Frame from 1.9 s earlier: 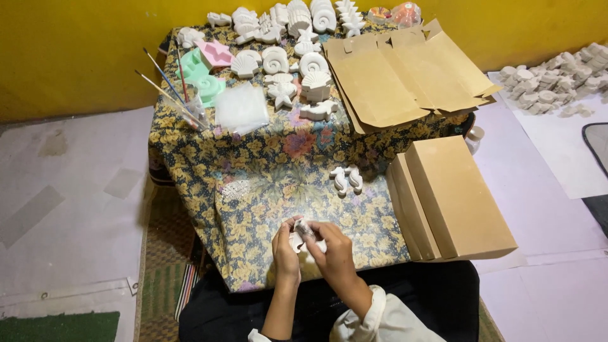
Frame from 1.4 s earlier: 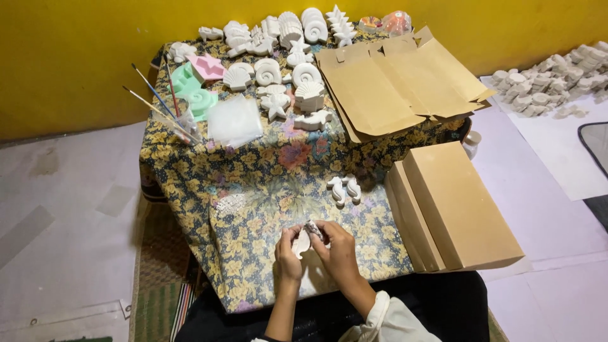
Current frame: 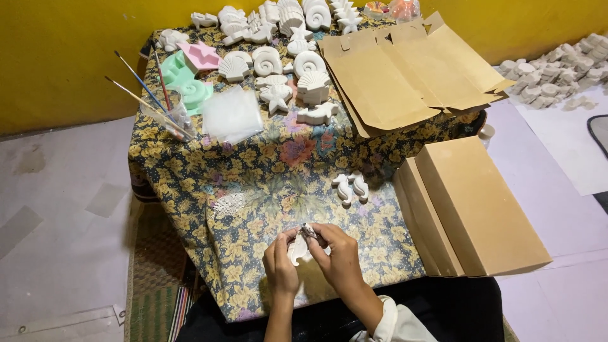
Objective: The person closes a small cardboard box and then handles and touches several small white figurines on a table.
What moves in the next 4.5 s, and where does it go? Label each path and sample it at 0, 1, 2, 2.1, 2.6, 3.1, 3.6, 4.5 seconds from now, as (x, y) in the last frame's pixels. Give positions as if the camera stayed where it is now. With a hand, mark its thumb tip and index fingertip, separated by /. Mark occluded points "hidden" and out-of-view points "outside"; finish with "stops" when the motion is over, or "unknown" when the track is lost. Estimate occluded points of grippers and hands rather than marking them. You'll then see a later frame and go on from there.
small folded gray sandpaper: (310, 234) (301, 243) (304, 239) (305, 237) (305, 236) (319, 223) (303, 237) (298, 236)
left hand: (283, 238)/(300, 231) (277, 242)/(300, 227) (277, 245)/(299, 230) (277, 244)/(301, 231) (277, 245)/(295, 229) (273, 246)/(296, 228) (275, 247)/(294, 227) (275, 249)/(286, 234)
right hand: (310, 241)/(309, 225) (302, 249)/(297, 238) (303, 244)/(298, 232) (303, 241)/(300, 230) (302, 241)/(299, 230) (317, 230)/(317, 219) (304, 245)/(301, 230) (299, 244)/(297, 229)

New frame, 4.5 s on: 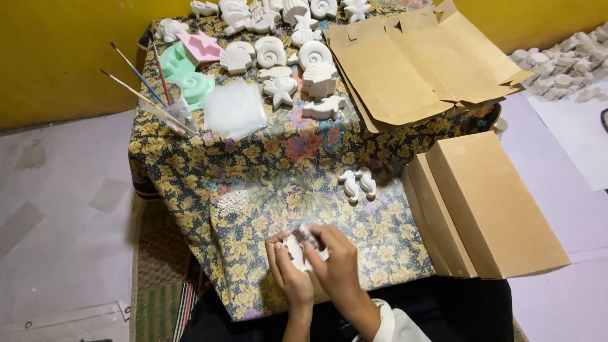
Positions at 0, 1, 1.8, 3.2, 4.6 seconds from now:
right hand: (306, 244)/(304, 228) (302, 242)/(297, 230) (300, 239)/(297, 226) (308, 239)/(309, 233) (298, 248)/(300, 240)

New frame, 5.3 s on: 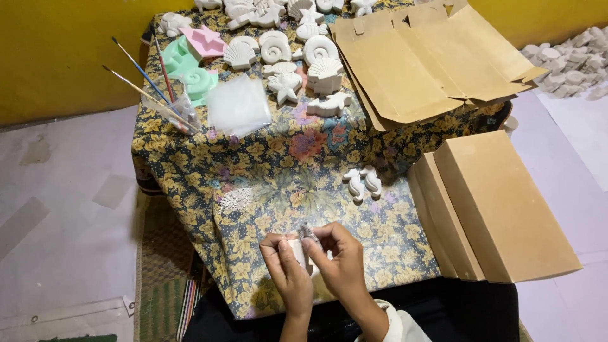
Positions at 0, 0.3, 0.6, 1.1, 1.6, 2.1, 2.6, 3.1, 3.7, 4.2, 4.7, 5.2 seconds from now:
small folded gray sandpaper: (307, 234) (309, 231) (308, 234) (308, 233) (326, 222) (320, 230) (298, 242) (296, 247) (295, 251) (301, 243) (303, 245) (307, 240)
left hand: (285, 246)/(290, 240) (285, 246)/(292, 241) (284, 246)/(291, 241) (282, 245)/(290, 240) (273, 237)/(288, 233) (283, 238)/(295, 223) (284, 241)/(297, 228) (285, 242)/(297, 229) (286, 243)/(299, 231) (287, 245)/(298, 229) (288, 245)/(300, 230) (290, 245)/(303, 233)
right hand: (305, 243)/(308, 239) (306, 242)/(309, 236) (306, 244)/(309, 238) (306, 244)/(307, 237) (325, 233)/(325, 219) (319, 240)/(319, 227) (304, 252)/(304, 239) (301, 258)/(300, 246) (300, 261)/(302, 250) (304, 252)/(304, 245) (306, 252)/(308, 245) (310, 249)/(311, 238)

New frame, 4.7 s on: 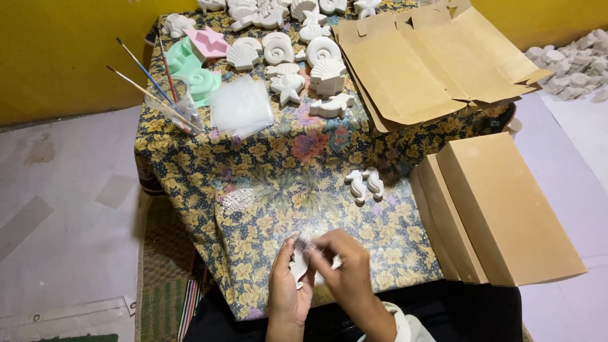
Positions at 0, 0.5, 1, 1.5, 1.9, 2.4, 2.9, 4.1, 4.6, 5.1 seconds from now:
small folded gray sandpaper: (304, 246) (308, 241) (297, 252) (304, 247) (318, 237) (305, 245) (308, 239) (311, 237) (309, 244) (300, 252)
left hand: (289, 246)/(301, 231) (291, 247)/(304, 234) (288, 244)/(299, 232) (285, 245)/(299, 231) (277, 243)/(291, 236) (277, 250)/(292, 237) (277, 251)/(292, 238) (282, 248)/(299, 238) (280, 246)/(295, 234) (277, 245)/(290, 235)
right hand: (307, 254)/(309, 247) (311, 250)/(312, 240) (302, 263)/(304, 254) (308, 257)/(310, 247) (320, 245)/(320, 236) (304, 253)/(307, 238) (308, 248)/(309, 239) (309, 245)/(313, 236) (307, 252)/(306, 242) (301, 260)/(302, 254)

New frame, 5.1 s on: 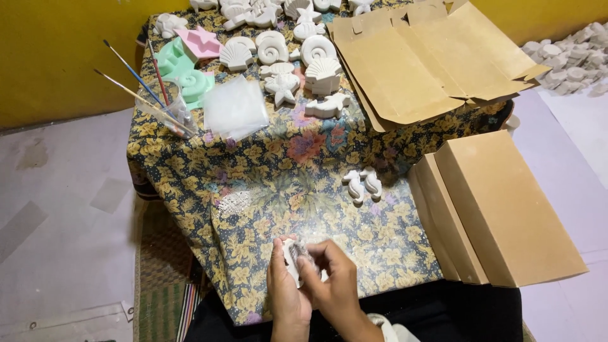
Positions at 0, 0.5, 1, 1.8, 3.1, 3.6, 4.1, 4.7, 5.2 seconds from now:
small folded gray sandpaper: (299, 255) (311, 248) (314, 242) (310, 247) (299, 261) (305, 256) (303, 259) (312, 253) (309, 256)
right hand: (300, 263)/(301, 257) (309, 254)/(311, 243) (312, 251)/(317, 241) (310, 255)/(312, 246) (301, 268)/(303, 262) (307, 261)/(309, 257) (306, 265)/(308, 257) (315, 255)/(316, 253) (313, 258)/(315, 257)

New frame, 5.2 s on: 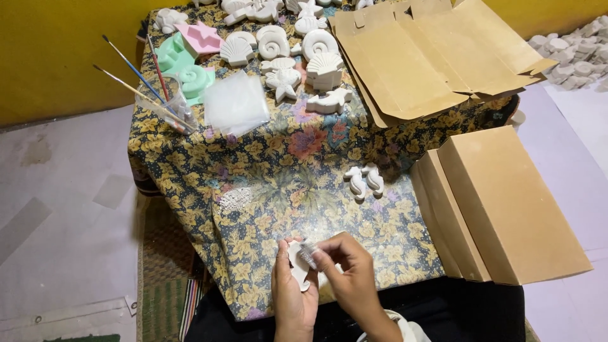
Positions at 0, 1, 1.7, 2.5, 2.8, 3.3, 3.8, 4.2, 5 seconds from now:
small folded gray sandpaper: (309, 254) (311, 256) (311, 257) (308, 258) (308, 260) (324, 249) (322, 253) (324, 249) (315, 257)
right hand: (313, 256)/(315, 255) (316, 255)/(316, 256) (315, 255)/(315, 256) (313, 256)/(311, 256) (313, 259)/(311, 259) (328, 246)/(326, 249) (323, 251)/(323, 251) (327, 246)/(325, 247) (319, 255)/(319, 255)

